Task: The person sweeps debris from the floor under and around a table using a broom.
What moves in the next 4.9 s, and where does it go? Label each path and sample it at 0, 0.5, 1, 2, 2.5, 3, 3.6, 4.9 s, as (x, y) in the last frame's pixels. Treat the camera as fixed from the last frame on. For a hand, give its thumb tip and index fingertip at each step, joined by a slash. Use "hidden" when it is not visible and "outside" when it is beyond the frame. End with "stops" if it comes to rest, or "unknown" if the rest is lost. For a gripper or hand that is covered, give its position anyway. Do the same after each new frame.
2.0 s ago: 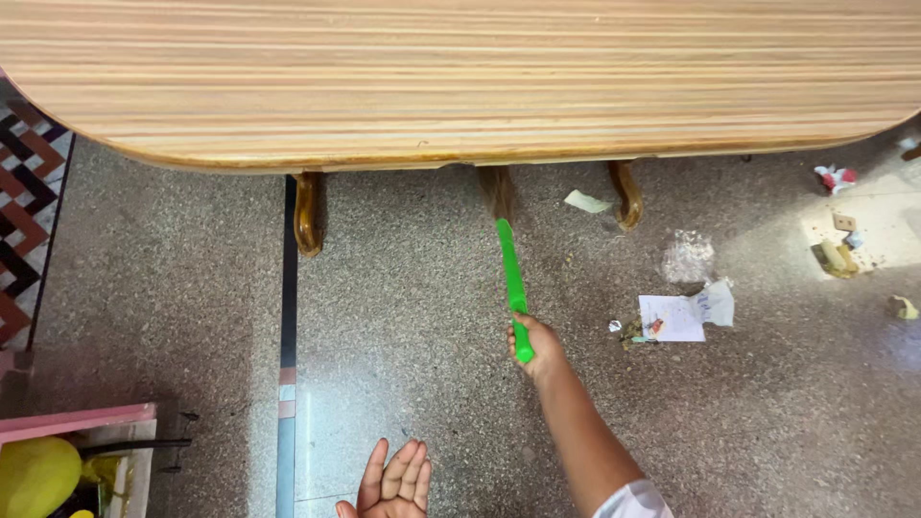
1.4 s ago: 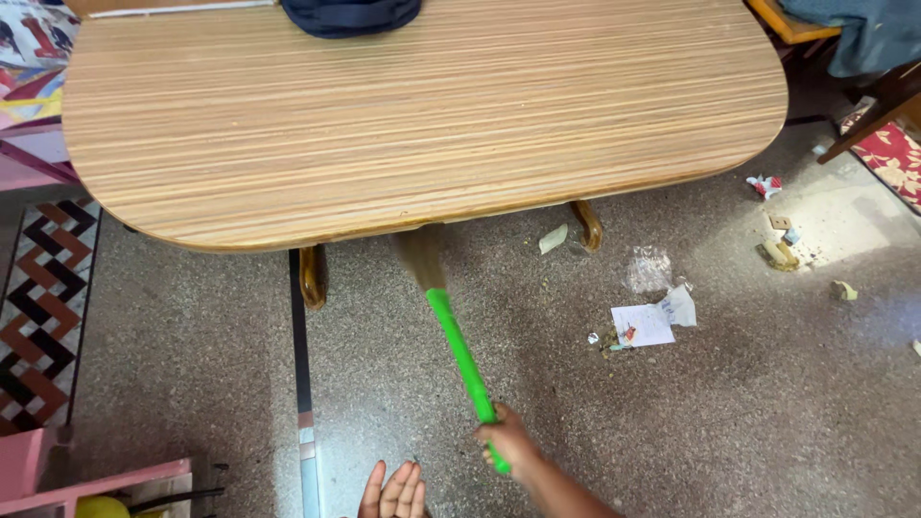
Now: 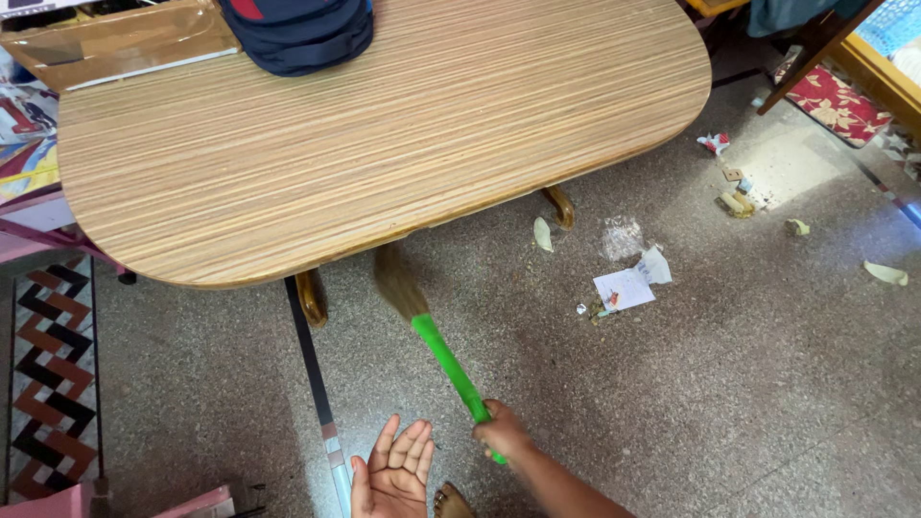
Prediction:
grass broom with green handle: (437, 345) (523, 353) (615, 345) (610, 363) (473, 408) (572, 388) (469, 393) (442, 381)
pale yellow-green peel: (543, 233) (543, 233) (593, 255) (626, 250) stops
left hand: (355, 459)/(395, 425) (347, 473)/(389, 433) (423, 490)/(464, 450) (455, 517)/(491, 472) (402, 508)/(440, 464) (403, 514)/(438, 471) outside/(459, 483) (368, 496)/(410, 445)
right hand: (476, 437)/(480, 405) (546, 435)/(549, 425) (620, 404)/(618, 405) (647, 477)/(639, 451) (573, 498)/(557, 470) (611, 487)/(615, 470) (565, 508)/(556, 464) (524, 447)/(514, 426)

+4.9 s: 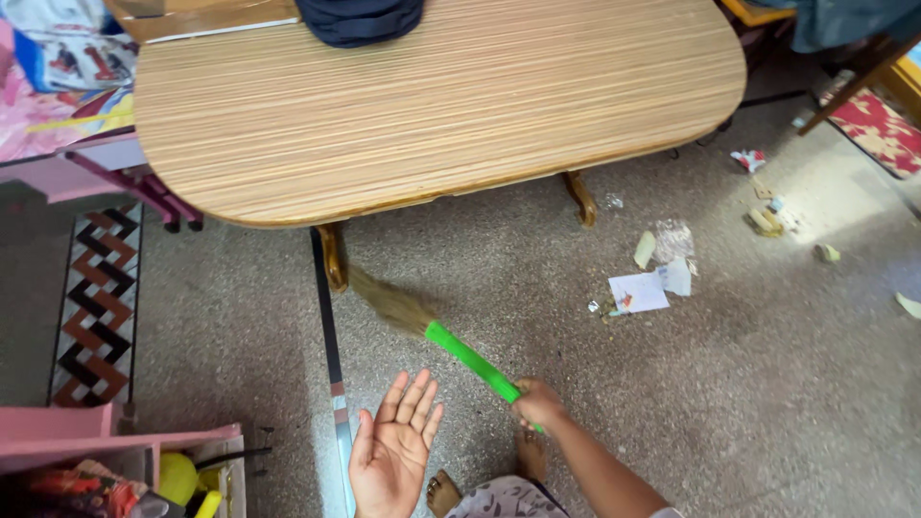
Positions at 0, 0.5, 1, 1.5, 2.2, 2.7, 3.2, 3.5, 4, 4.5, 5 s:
grass broom with green handle: (446, 340) (537, 295) (515, 295) (509, 274) (518, 275) (506, 267) (549, 249) (525, 257) (561, 227) (559, 241) (554, 265)
left hand: (363, 409)/(407, 374) (408, 400)/(448, 364) (456, 375)/(489, 339) (456, 391)/(486, 357) (471, 375)/(500, 349) (479, 365)/(506, 343) (476, 371)/(506, 353) (475, 357)/(506, 338) (468, 346)/(497, 327) stops
right hand: (516, 411)/(509, 391) (554, 350)/(555, 353) (546, 381)/(547, 368) (551, 326)/(550, 328) (555, 356)/(553, 341) (542, 320)/(539, 320) (537, 318)/(541, 309) (542, 316)/(547, 302) (562, 255)/(561, 255) (546, 284)/(542, 283) (568, 323)/(566, 323)

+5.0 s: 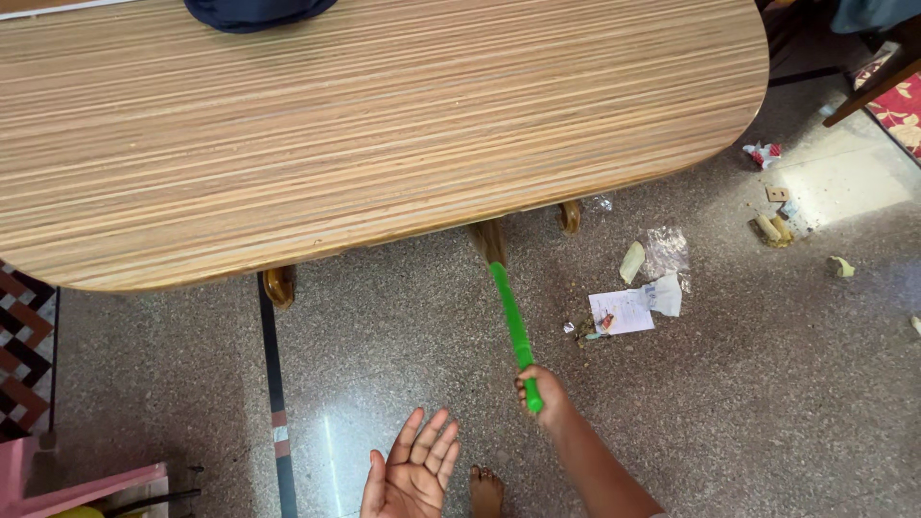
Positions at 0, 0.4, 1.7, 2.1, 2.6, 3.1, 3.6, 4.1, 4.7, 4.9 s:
grass broom with green handle: (509, 305) (532, 319) (537, 404) (430, 432) (512, 428) (469, 432) (463, 484) (588, 461) outside outside
left hand: (374, 450)/(420, 413) (374, 466)/(423, 430) outside/(413, 515) outside outside outside outside outside outside outside
right hand: (520, 376)/(519, 374) (519, 383)/(519, 389) outside/(509, 503) outside outside outside outside outside outside outside

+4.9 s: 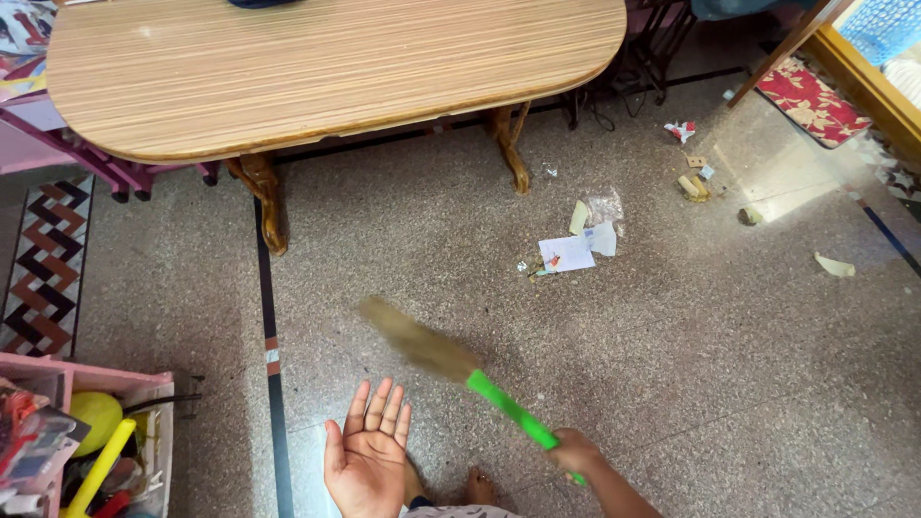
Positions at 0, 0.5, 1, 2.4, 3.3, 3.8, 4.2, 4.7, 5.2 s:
grass broom with green handle: (482, 386) (553, 334) (460, 394) (553, 406) (625, 330) (594, 412) (668, 411) (647, 331) (570, 430)
white paper sheet with orange picture: (566, 253) (566, 253) (566, 253) (566, 253) (566, 253) (566, 253) (566, 253) (605, 251) (571, 246)
left hand: (326, 422)/(367, 384) (324, 428)/(366, 395) (313, 449)/(360, 418) (432, 459)/(467, 424) (444, 457)/(479, 422) (464, 444)/(496, 413) (467, 451)/(499, 421) (465, 450)/(498, 417) (447, 449)/(479, 414)
right hand: (536, 455)/(540, 441) (581, 430)/(580, 415) (560, 502)/(560, 471) (681, 493)/(676, 468) (695, 428)/(700, 416) (736, 502)/(729, 472) (796, 485)/(788, 462) (743, 444)/(745, 430) (722, 511)/(711, 478)

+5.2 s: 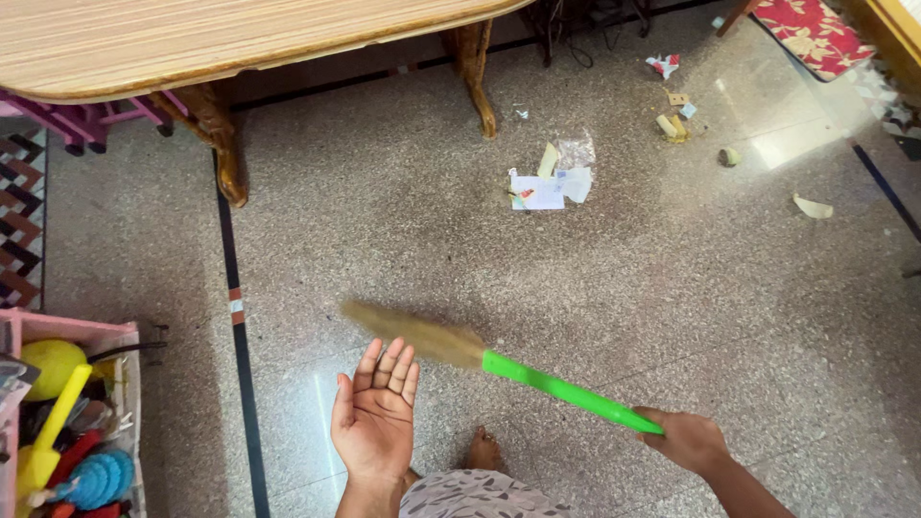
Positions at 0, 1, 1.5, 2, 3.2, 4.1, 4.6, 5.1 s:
grass broom with green handle: (507, 367) (507, 293) (430, 291) (487, 254) (482, 177) (467, 211) (497, 210) (502, 231)
left hand: (339, 376)/(379, 344) (307, 362)/(344, 332) (277, 304)/(317, 282) (266, 290)/(303, 270) (315, 258)/(348, 241) (328, 234)/(362, 220) (313, 255)/(349, 240) (298, 263)/(336, 250)
right hand: (640, 438)/(635, 409) (579, 399)/(580, 385) (507, 347)/(506, 340) (498, 340)/(504, 341) (495, 228)/(494, 232) (490, 282)/(493, 280) (484, 291)/(489, 289) (506, 302)/(510, 301)

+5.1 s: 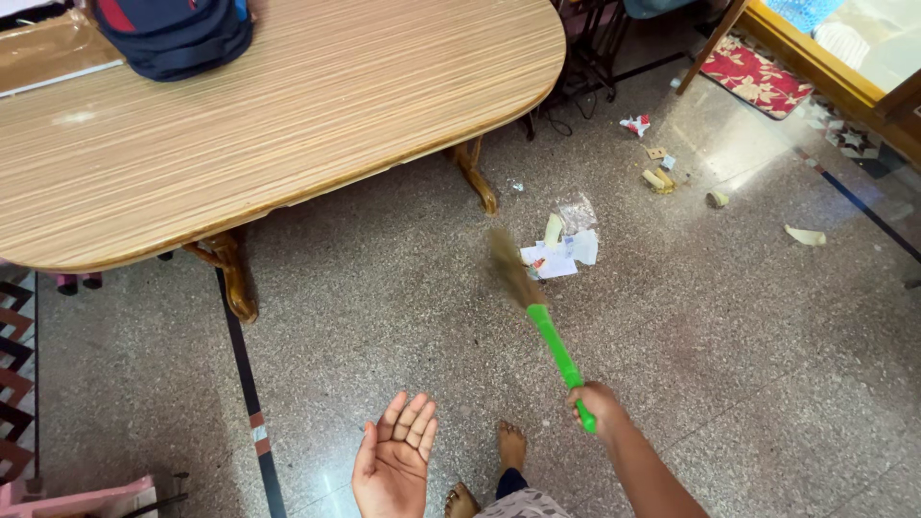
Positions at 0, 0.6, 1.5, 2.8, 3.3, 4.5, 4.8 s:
grass broom with green handle: (544, 322) (591, 292) (442, 207) (307, 262) (121, 258) (182, 279) (254, 308)
left hand: (368, 423)/(403, 397) (378, 422)/(411, 393) (337, 463)/(368, 417) (166, 494)/(201, 444) outside/(193, 482) outside outside
right hand: (566, 399)/(567, 395) (595, 395)/(598, 392) (552, 373)/(552, 372) (429, 419)/(428, 384) (275, 347)/(269, 321) (286, 389)/(286, 360) (333, 427)/(334, 405)

